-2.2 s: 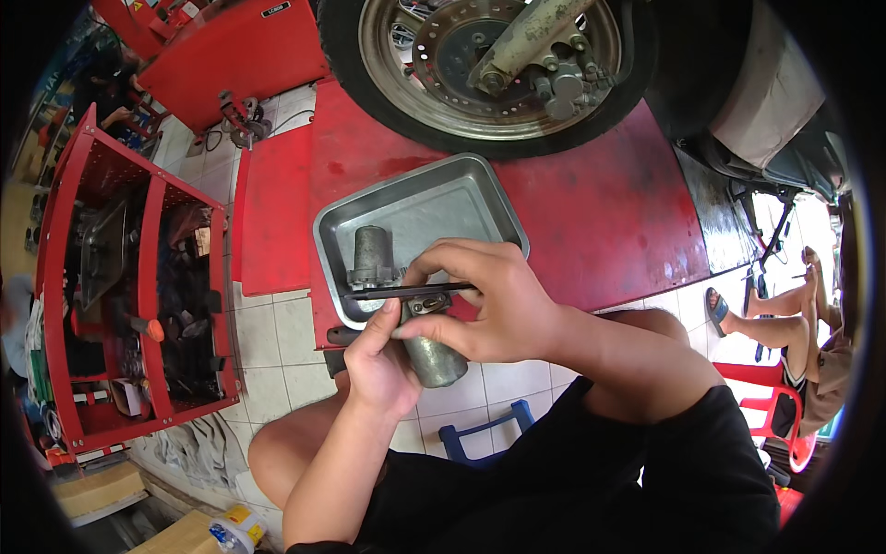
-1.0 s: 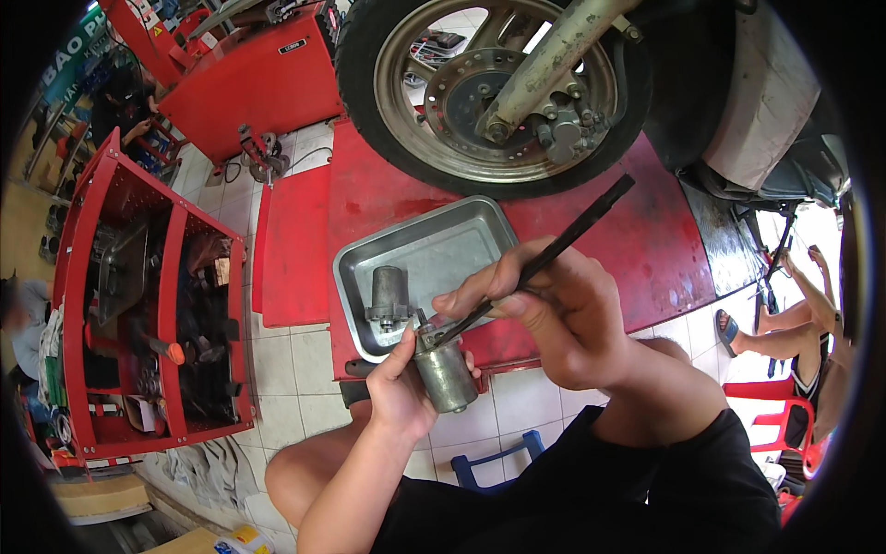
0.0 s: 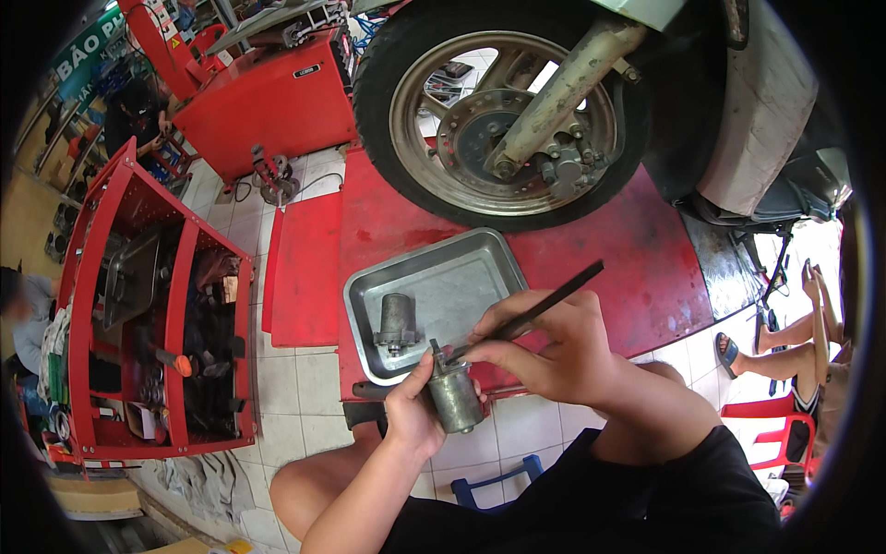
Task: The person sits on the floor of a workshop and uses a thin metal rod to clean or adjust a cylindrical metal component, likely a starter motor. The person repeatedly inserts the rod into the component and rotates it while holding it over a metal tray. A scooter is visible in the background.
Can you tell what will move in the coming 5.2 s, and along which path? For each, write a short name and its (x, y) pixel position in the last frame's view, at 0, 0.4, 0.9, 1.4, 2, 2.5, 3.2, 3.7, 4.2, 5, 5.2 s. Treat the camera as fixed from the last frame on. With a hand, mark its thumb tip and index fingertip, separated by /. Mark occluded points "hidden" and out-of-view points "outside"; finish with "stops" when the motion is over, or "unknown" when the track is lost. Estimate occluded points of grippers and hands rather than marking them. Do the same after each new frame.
cylindrical metal starter motor: (453, 392) (452, 391) (451, 393) (446, 396) (404, 377) (397, 376) (412, 369) (419, 374) (421, 375) (429, 377) (428, 377)
thin black metal rod: (529, 313) (519, 311) (534, 305) (532, 305) (509, 307) (507, 299) (448, 307) (454, 308) (442, 317) (441, 310) (437, 318)
left hand: (424, 350)/(456, 349) (424, 350)/(455, 353) (421, 351)/(454, 345) (412, 355)/(444, 349) (355, 341)/(413, 331) (345, 340)/(407, 329) (355, 341)/(403, 325) (360, 350)/(408, 329) (367, 347)/(408, 328) (377, 350)/(413, 333) (379, 349)/(414, 334)
right hand: (496, 351)/(477, 298) (482, 349)/(483, 336) (482, 348)/(472, 337) (475, 349)/(474, 334) (514, 312)/(508, 303) (516, 311)/(517, 302) (438, 356)/(435, 347) (437, 355)/(435, 342) (434, 357)/(438, 346) (431, 357)/(452, 353) (432, 352)/(452, 347)

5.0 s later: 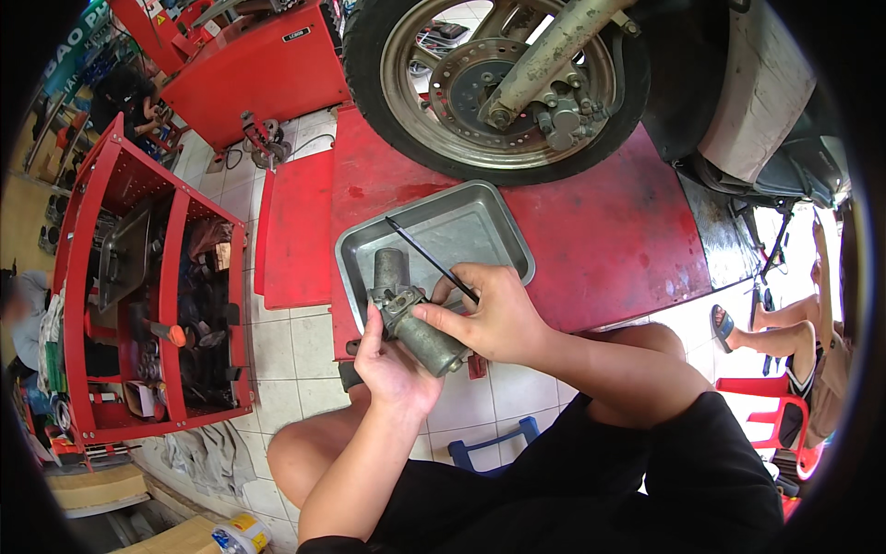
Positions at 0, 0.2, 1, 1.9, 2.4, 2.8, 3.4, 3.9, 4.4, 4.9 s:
cylindrical metal starter motor: (424, 332) (423, 332) (391, 320) (370, 315) (371, 315) (370, 315) (372, 313) (376, 314) (380, 315) (383, 317)
thin black metal rod: (435, 262) (431, 269) (477, 246) (459, 334) (457, 335) (453, 337) (451, 324) (450, 322) (453, 328) (454, 330)
left hand: (369, 305)/(406, 287) (372, 304)/(407, 288) (334, 296)/(384, 284) (309, 294)/(358, 279) (310, 296)/(356, 278) (307, 299)/(351, 277) (308, 300)/(350, 274) (308, 300)/(348, 275) (313, 300)/(357, 275) (320, 297)/(357, 275)
right hand: (425, 310)/(447, 307) (426, 305)/(447, 301) (516, 259)/(473, 249) (492, 346)/(467, 338) (490, 347)/(467, 340) (472, 356)/(458, 337) (460, 336)/(457, 321) (456, 335)/(454, 320) (454, 338)/(452, 319) (452, 342)/(450, 315)

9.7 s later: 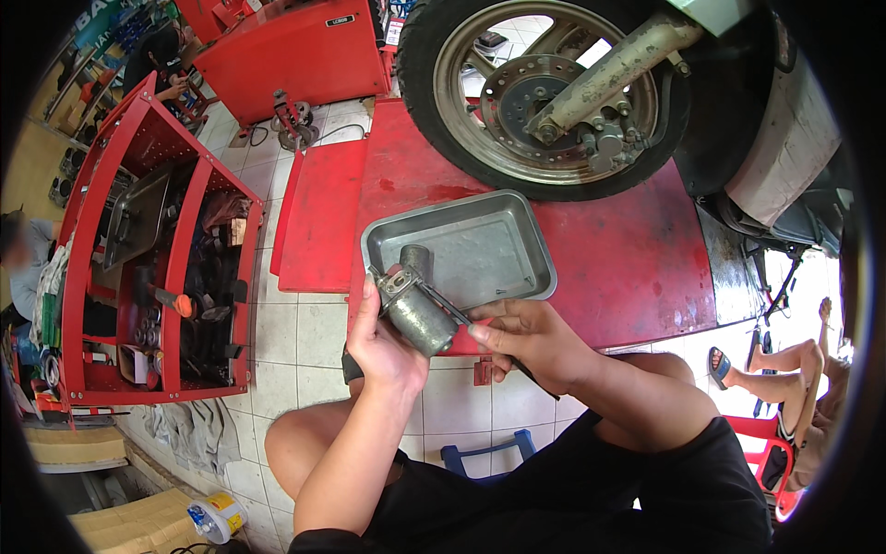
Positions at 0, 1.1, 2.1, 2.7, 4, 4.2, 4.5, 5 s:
cylindrical metal starter motor: (417, 312) (419, 313) (425, 314) (407, 309) (397, 304) (402, 306) (409, 309) (441, 309)
thin black metal rod: (483, 335) (483, 336) (484, 332) (479, 322) (522, 264) (520, 270) (505, 235) (490, 240)
left hand: (357, 284)/(399, 267) (361, 285)/(403, 266) (365, 292)/(399, 262) (345, 289)/(378, 259) (343, 280)/(384, 270) (348, 281)/(397, 271) (356, 282)/(404, 273) (392, 284)/(432, 273)
right hand: (479, 330)/(470, 327) (478, 325)/(474, 343) (476, 328)/(472, 343) (490, 336)/(483, 321) (534, 276)/(535, 268) (534, 281)/(531, 272) (528, 267)/(532, 254) (492, 286)/(489, 276)

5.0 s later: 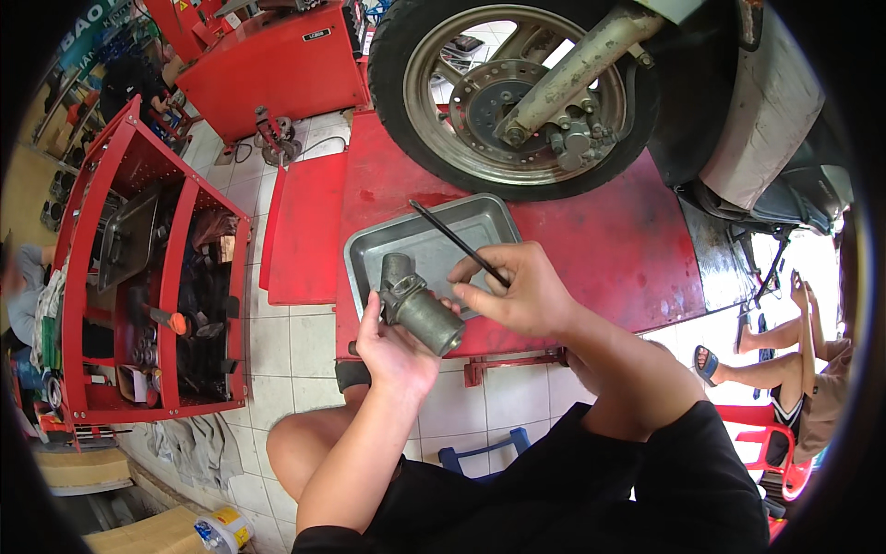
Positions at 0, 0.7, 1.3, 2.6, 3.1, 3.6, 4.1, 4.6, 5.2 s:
cylindrical metal starter motor: (421, 314) (439, 317) (440, 324) (434, 332) (437, 333) stops
thin black metal rod: (461, 245) (481, 238) (440, 283) (418, 302) (425, 296) (416, 320) (417, 324) (419, 314) (419, 310)
left hand: (372, 293)/(410, 280) (385, 287)/(424, 265) (397, 289)/(428, 281) (392, 305)/(418, 292) stops
right hand: (466, 289)/(463, 279) (469, 293)/(463, 276) (461, 316)/(458, 301) (434, 333)/(448, 316) stops

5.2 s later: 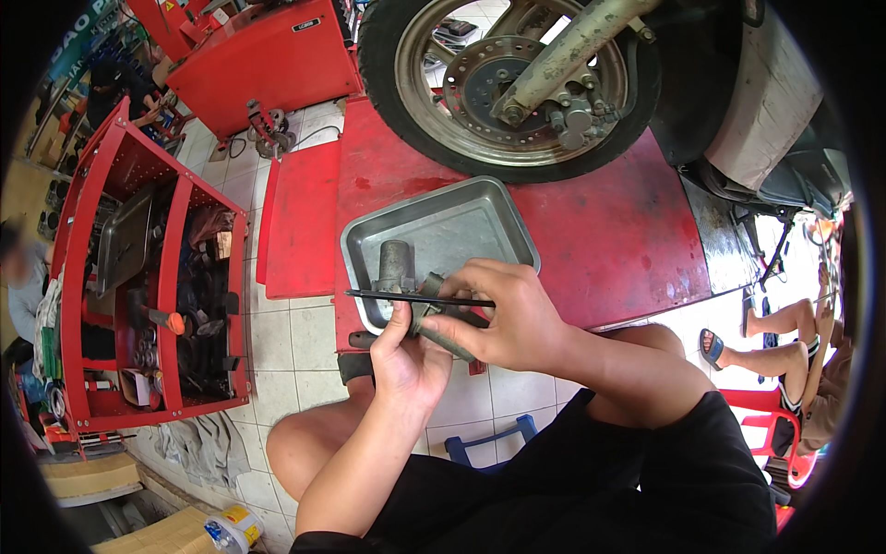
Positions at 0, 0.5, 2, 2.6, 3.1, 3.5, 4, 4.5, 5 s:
cylindrical metal starter motor: (444, 323) (444, 322) (389, 302) stops
thin black metal rod: (421, 298) (424, 300) (439, 293) stops
left hand: (394, 297)/(419, 278) (386, 297)/(418, 282) (327, 275)/(351, 266) (328, 276)/(357, 266) (324, 277)/(355, 267) (328, 276)/(352, 265) (331, 276)/(359, 265) stops
right hand: (439, 320)/(450, 301) (437, 320)/(448, 296) (472, 310)/(483, 291) (473, 308)/(482, 290) (473, 306)/(474, 291) (471, 307)/(476, 290) (464, 315)/(472, 300) (472, 309)/(474, 287) (471, 310)/(467, 291)

